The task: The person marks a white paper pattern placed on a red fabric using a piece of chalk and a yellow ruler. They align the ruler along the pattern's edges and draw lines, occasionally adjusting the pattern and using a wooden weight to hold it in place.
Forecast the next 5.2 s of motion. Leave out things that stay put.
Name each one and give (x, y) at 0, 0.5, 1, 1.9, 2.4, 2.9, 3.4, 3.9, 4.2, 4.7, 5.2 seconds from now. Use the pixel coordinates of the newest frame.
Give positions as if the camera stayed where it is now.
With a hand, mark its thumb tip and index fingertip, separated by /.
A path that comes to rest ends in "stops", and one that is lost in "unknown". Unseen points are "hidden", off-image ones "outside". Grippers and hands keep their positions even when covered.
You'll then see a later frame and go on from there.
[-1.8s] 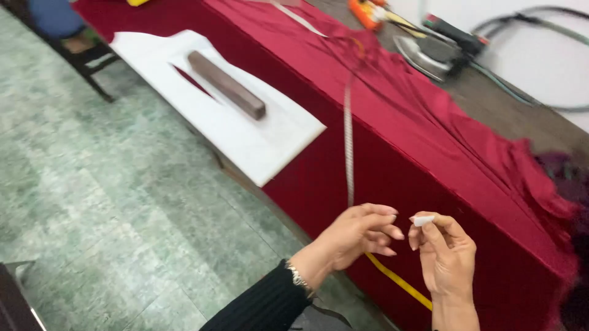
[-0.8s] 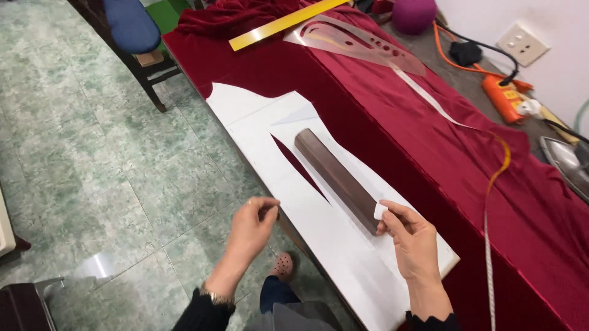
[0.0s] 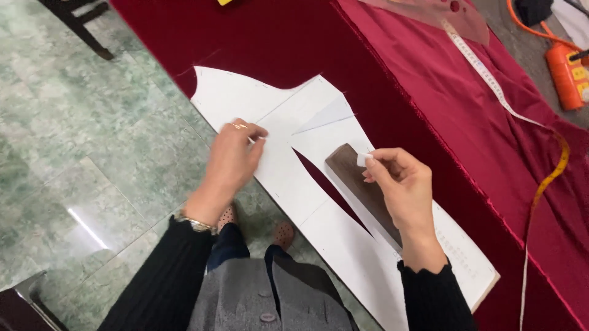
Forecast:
small white tailor's chalk: (364, 160) (365, 159) (350, 163) (311, 142) (308, 141) (304, 133) (282, 171) (243, 173) (236, 173) stops
left hand: (262, 143)/(265, 137) (247, 145)/(250, 139) (205, 132)/(209, 124) (225, 122)/(230, 114) (230, 123)/(234, 115) (257, 115)/(262, 116) (236, 112)/(244, 115) (228, 162)/(242, 161) (232, 165)/(239, 163) stops
right hand: (368, 159)/(367, 154) (369, 161)/(369, 155) (355, 166)/(355, 159) (315, 148)/(313, 140) (312, 146)/(311, 142) (307, 138)/(307, 133) (279, 176)/(287, 173) (243, 177)/(245, 175) (236, 178)/(232, 180) (234, 179)/(235, 176) (233, 179)/(235, 176)

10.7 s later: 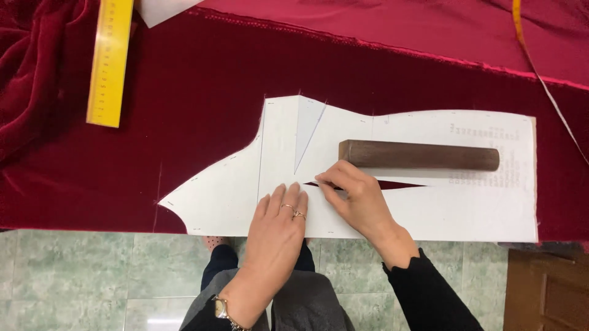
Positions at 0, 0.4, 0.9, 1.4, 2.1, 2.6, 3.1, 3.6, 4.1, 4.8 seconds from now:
small white tailor's chalk: (318, 178) (311, 183) (308, 182) (307, 182) (332, 184) (322, 186) (332, 189) (342, 188) (356, 190) (362, 191)
left hand: (292, 227)/(302, 192) (296, 229)/(305, 193) (306, 228)/(311, 194) (307, 227)/(313, 194) (308, 227)/(317, 191) (316, 227)/(327, 193) (318, 228)/(330, 195) (320, 228)/(342, 198) (322, 226)/(346, 197) (366, 246)/(371, 214)
right hand: (321, 183)/(317, 181) (316, 185)/(313, 183) (311, 183)/(310, 183) (309, 183)/(309, 183) (340, 184)/(335, 183) (328, 186)/(325, 185) (339, 188)/(338, 189) (349, 189)/(346, 189) (369, 188)/(374, 199) (372, 189)/(367, 191)

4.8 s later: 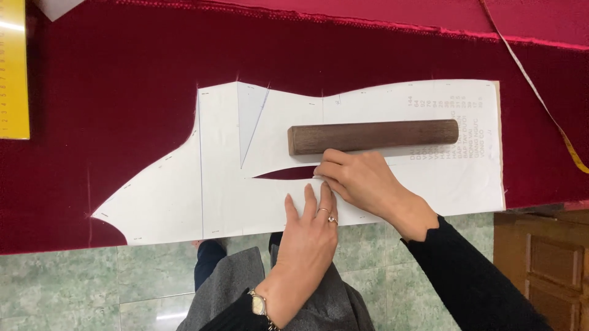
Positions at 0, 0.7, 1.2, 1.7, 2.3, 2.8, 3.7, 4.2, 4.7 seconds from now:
small white tailor's chalk: (317, 177) (328, 174) (344, 171) (336, 174) (380, 164) (358, 170) (377, 166) (385, 166) (367, 167)
left hand: (329, 232)/(332, 199) (332, 225)/(331, 205) (351, 225)/(351, 197) (353, 222)/(351, 201) (363, 221)/(362, 193) (369, 220)/(368, 194) (370, 225)/(367, 209) (372, 222)/(369, 204) (328, 218)/(340, 189)
right hand: (327, 174)/(323, 176) (346, 170)/(345, 180) (355, 168)/(351, 171) (354, 167)/(356, 180) (393, 162)/(388, 163) (372, 163)/(374, 176) (393, 162)/(394, 172) (418, 166)/(415, 178) (374, 171)/(370, 167)

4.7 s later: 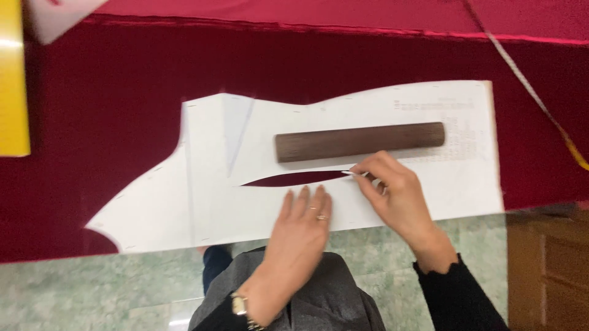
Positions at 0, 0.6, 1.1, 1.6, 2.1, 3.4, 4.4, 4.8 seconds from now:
small white tailor's chalk: (349, 173) (242, 187) (240, 187) (250, 183) (248, 184) (271, 179) (264, 180) (263, 179)
left hand: (315, 224)/(326, 195) (232, 228)/(241, 196) (236, 230)/(242, 197) (236, 231)/(240, 200) (247, 224)/(248, 191) (255, 173)/(259, 169) (254, 170)/(256, 170) (254, 169)/(256, 169)
right hand: (356, 176)/(352, 173) (254, 187)/(249, 187) (249, 190)/(251, 193) (260, 188)/(259, 190) (259, 183)/(255, 185) (283, 182)/(279, 184) (272, 181)/(272, 185) (270, 180)/(270, 185)

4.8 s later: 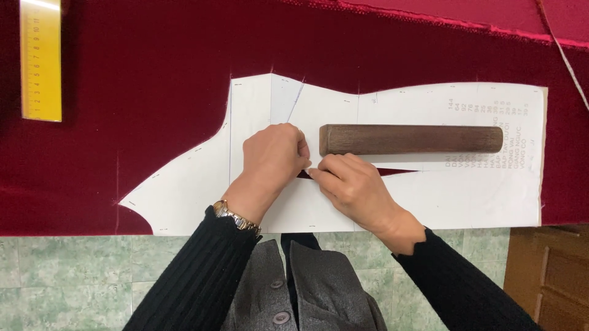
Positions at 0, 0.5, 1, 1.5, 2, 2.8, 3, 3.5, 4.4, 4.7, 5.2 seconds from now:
small white tailor's chalk: (309, 170) (337, 169) (325, 169) (351, 169) (344, 169) (372, 169) (364, 169) (360, 169) (363, 169) (389, 171) (373, 170)
left hand: (298, 158)/(299, 159) (300, 156)/(300, 158) (311, 156)/(305, 156) (312, 158)/(304, 156) (319, 160)/(308, 155) (321, 169)/(314, 166) (328, 191)/(341, 175) (336, 202)/(351, 178) (342, 204)/(352, 185) (346, 204)/(350, 183) (357, 205)/(362, 183)
right hand: (316, 172)/(316, 177) (349, 174)/(345, 176) (335, 173)/(334, 176) (361, 173)/(358, 174) (354, 174)/(352, 174) (384, 175)/(379, 173) (376, 176)/(372, 175) (369, 175)/(366, 176) (372, 175)/(369, 178) (400, 177)/(395, 177) (380, 175)/(378, 177)

